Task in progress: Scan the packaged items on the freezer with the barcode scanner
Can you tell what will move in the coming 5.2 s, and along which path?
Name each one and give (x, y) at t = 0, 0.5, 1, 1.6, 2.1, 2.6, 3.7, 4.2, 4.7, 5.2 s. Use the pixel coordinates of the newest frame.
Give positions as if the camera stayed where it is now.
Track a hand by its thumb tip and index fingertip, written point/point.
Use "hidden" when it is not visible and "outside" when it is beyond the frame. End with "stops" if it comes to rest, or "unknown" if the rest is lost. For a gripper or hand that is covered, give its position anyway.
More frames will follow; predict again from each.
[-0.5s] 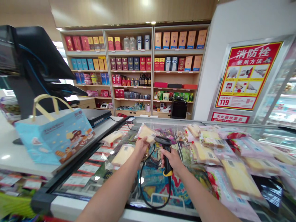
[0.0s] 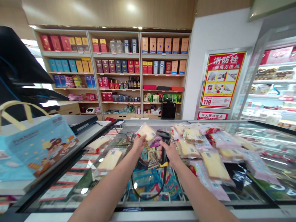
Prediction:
black and yellow barcode scanner: (165, 144) (205, 139) (214, 141) (169, 140) (155, 149) (152, 150) (152, 151) (158, 143) (194, 138) (209, 142)
clear packet of yellow cake: (147, 133) (187, 124) (196, 128) (202, 130) stops
clear packet of yellow cake: (110, 160) (110, 160) (110, 160) (113, 160) (125, 151) (136, 143) (134, 141) (145, 137) (180, 126) (193, 129)
left hand: (148, 135)/(145, 132) (190, 122)/(183, 122) (195, 125)/(186, 119) (124, 147)/(118, 144) unknown
right hand: (157, 141)/(161, 145) (198, 134)/(201, 139) (206, 137)/(208, 141) (162, 138)/(166, 142) (147, 148)/(151, 151) (145, 151)/(149, 152) (145, 153)/(148, 154) (151, 144)/(155, 148) (186, 137)/(189, 140) (201, 138)/(204, 141)

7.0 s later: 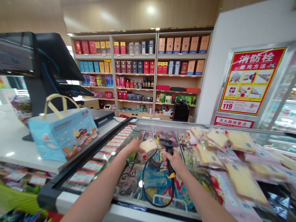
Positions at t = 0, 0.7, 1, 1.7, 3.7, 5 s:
black and yellow barcode scanner: (168, 151) (165, 153) (165, 153) (177, 146) (213, 148) (195, 142)
clear packet of yellow cake: hidden (147, 144) (147, 143) (163, 141) (205, 135) hidden
clear packet of yellow cake: (245, 182) (245, 182) (245, 182) (245, 182) (245, 182) (221, 175)
right hand: (162, 152)/(165, 153) (159, 154)/(162, 155) (159, 155)/(161, 156) (169, 146)/(173, 149) (205, 150)/(206, 141) (217, 188)/(214, 158)

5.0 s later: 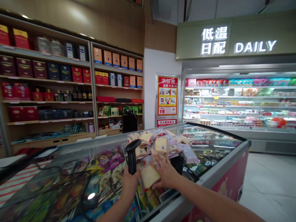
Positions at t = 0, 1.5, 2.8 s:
black and yellow barcode scanner: (132, 155) (141, 156) (169, 162)
clear packet of yellow cake: (161, 145) (175, 173) (179, 177)
clear packet of yellow cake: (150, 176) (153, 189) (153, 189)
left hand: (139, 167)/(134, 166) (148, 170)/(145, 169) unknown
right hand: (153, 188)/(149, 162) (177, 186)/(176, 169) (164, 164)/(163, 169)

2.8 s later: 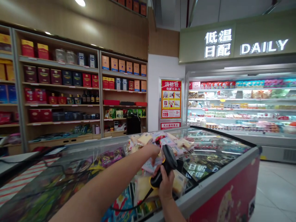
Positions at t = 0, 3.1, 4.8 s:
black and yellow barcode scanner: (166, 164) (103, 175) (126, 150)
pink and white snack packet: hidden (83, 165) outside
right hand: (161, 165)/(159, 172) (92, 178)/(98, 185) (119, 153)/(124, 154)

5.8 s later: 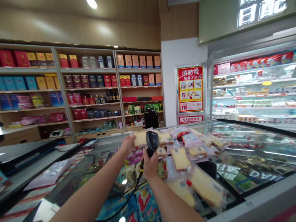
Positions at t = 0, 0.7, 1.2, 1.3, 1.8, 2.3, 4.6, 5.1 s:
black and yellow barcode scanner: (151, 146) (139, 159) (139, 159) (139, 159) (126, 162) (73, 175) (151, 140) (138, 160)
clear packet of yellow cake: (141, 138) (124, 155) (125, 155) (125, 155) (113, 156) (48, 177) (45, 175) (45, 175)
clear packet of yellow cake: (161, 151) (161, 151) (161, 151) (161, 151) (161, 151) (161, 151) hidden (122, 152)
left hand: (135, 134)/(136, 134) (117, 154)/(116, 154) (118, 154)/(117, 154) (118, 154)/(117, 154) (105, 157)/(104, 157) (48, 179)/(42, 178) unknown
right hand: (144, 149)/(146, 151) (131, 160)/(138, 163) (132, 161)/(137, 166) (132, 161)/(137, 166) (118, 162)/(123, 170) (63, 176)/(68, 181) (145, 146)/(148, 143) (131, 161)/(137, 165)

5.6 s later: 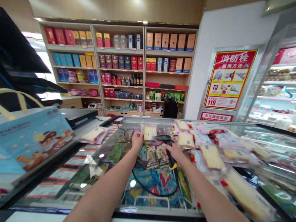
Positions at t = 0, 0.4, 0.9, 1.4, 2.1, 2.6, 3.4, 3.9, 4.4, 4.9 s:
black and yellow barcode scanner: (167, 144) (167, 144) (158, 143) (123, 138) (147, 142) (172, 136) (167, 140) (166, 144) (165, 143) (147, 142)
clear packet of yellow cake: (150, 133) (150, 133) (144, 132) (112, 131) (116, 133) stops
clear packet of yellow cake: (182, 125) (182, 125) (182, 125) (182, 125) (182, 125) (182, 125) (150, 131) (151, 132) (151, 131) (134, 129)
left hand: (142, 134)/(141, 136) (142, 134)/(141, 136) (135, 133)/(135, 135) (104, 132)/(104, 134) (113, 135)/(114, 134) unknown
right hand: (161, 144)/(165, 150) (162, 144)/(165, 150) (152, 143)/(156, 149) (118, 139)/(121, 144) (141, 144)/(145, 150) (165, 136)/(168, 139) (161, 138)/(164, 143) (160, 142)/(162, 148) (159, 143)/(161, 150) (141, 141)/(143, 148)

